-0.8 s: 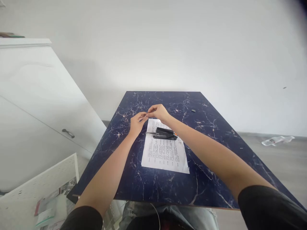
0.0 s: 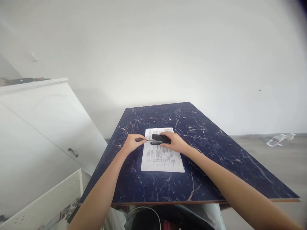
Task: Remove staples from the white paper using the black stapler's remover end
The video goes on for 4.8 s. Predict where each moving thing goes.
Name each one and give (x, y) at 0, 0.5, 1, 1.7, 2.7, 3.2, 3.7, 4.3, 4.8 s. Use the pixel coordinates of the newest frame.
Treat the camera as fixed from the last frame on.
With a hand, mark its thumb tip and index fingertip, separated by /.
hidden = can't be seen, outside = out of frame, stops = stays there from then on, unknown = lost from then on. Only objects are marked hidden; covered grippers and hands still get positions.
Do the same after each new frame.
black stapler with orange button: (161, 139) (160, 138) (160, 139) (161, 141) (160, 142) (161, 142) (186, 130) (185, 142) (181, 140)
white printed paper sheets: (162, 151) (162, 151) (162, 151) (162, 151) (162, 151) (162, 151) (155, 146) (157, 148) (157, 148)
left hand: (146, 140)/(147, 139) (150, 141)/(151, 141) (150, 142)/(151, 141) (154, 144)/(156, 139) (142, 135)/(142, 131) unknown
right hand: (161, 144)/(159, 135) (165, 142)/(160, 136) (165, 143)/(161, 136) (168, 146)/(163, 139) (161, 146)/(161, 141) (162, 147)/(163, 142) (181, 132)/(181, 127) (180, 146)/(184, 145) (178, 144)/(182, 143)

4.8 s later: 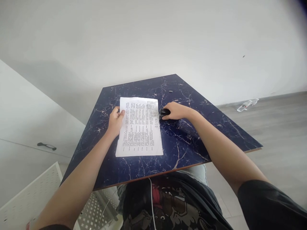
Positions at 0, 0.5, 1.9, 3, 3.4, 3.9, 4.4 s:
white printed paper sheets: (140, 127) (139, 127) (144, 132) stops
left hand: (125, 111)/(125, 110) (125, 111)/(125, 111) (133, 115)/(132, 114) (134, 117)/(132, 111) stops
right hand: (163, 119)/(167, 117) (160, 101)/(165, 110) (158, 102)/(165, 113) (158, 104)/(165, 113) (158, 104)/(165, 113) stops

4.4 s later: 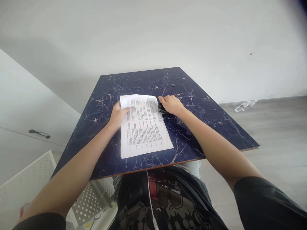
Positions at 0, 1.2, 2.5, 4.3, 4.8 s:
black stapler with orange button: (164, 109) (162, 109) (162, 109) (180, 104) (177, 102)
left hand: (131, 109)/(129, 102) (130, 109)/(129, 102) (131, 109)/(129, 103) (131, 114)/(133, 111) (133, 115)/(135, 111)

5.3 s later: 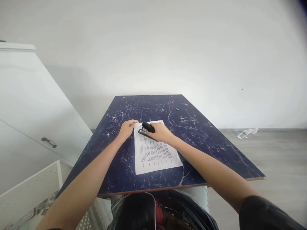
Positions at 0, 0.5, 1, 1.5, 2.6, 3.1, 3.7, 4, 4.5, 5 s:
black stapler with orange button: (148, 130) (152, 132) (186, 129) (116, 134) (116, 134) (116, 134) (132, 131) (154, 127) stops
white printed paper sheets: (155, 148) (164, 145) (196, 141) (128, 146) (128, 146) (128, 146) (141, 143) (162, 138) stops
small dark staple block: (177, 109) (177, 109) (177, 109) (173, 112) hidden (121, 113) hidden hidden hidden hidden
left hand: (133, 124)/(138, 123) (129, 124)/(133, 123) (129, 125)/(133, 124) (128, 125)/(133, 124) (101, 121)/(98, 119) (102, 121)/(99, 119) (102, 121)/(100, 119) (103, 120)/(102, 118) (131, 119)/(135, 118) (145, 135)/(146, 126)
right hand: (147, 132)/(151, 132) (153, 135)/(154, 133) (185, 127)/(181, 124) (174, 114)/(173, 110) (124, 115)/(127, 111) (117, 114)/(115, 113) (129, 126)/(123, 124) (149, 123)/(143, 120) (162, 121)/(159, 124) (161, 132)/(157, 123)

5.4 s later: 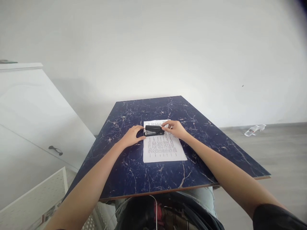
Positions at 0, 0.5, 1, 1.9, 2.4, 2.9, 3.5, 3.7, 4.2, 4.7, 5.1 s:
left hand: (145, 137)/(146, 129) (145, 135)/(145, 130) (145, 137)/(145, 131) (145, 137)/(145, 130) (144, 131)/(141, 124) (143, 129)/(145, 127) (142, 126)/(143, 127) (148, 133)/(148, 136) (156, 144)/(154, 146) (140, 126)/(141, 130) (132, 122)/(134, 126)
right hand: (163, 129)/(162, 127) (163, 128)/(161, 127) (161, 127)/(159, 128) (159, 129)/(157, 128) (160, 129)/(160, 123) (163, 128)/(157, 125) (161, 131)/(161, 127) (159, 133)/(161, 125) (153, 147)/(148, 142) (186, 115)/(189, 117) (187, 115)/(189, 112)

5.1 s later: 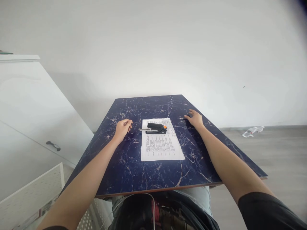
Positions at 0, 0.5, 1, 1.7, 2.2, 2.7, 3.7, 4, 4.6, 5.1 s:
black stapler with orange button: (156, 128) (156, 128) (156, 128) (156, 128) (156, 129) (156, 128) (156, 129) (157, 129) (157, 129) (162, 124)
silver strip of staples: hidden hidden hidden (141, 122) (142, 124) (143, 127) (146, 130) hidden hidden hidden
left hand: (131, 120)/(133, 124) (126, 116)/(125, 113) (129, 122)/(131, 120) (140, 124)/(139, 122) (140, 123)/(140, 122) (143, 128)/(145, 125) (147, 131)/(147, 130) (141, 133)/(146, 128) (147, 131)/(150, 127) (144, 130)/(143, 123)
right hand: (187, 115)/(189, 111) (195, 113)/(193, 113) (191, 115)/(189, 116) (171, 117)/(169, 119) (162, 126)/(158, 126) (161, 126)/(159, 127) (161, 127)/(159, 127) (161, 133)/(158, 126) (161, 134)/(158, 127) (164, 125)/(161, 120)

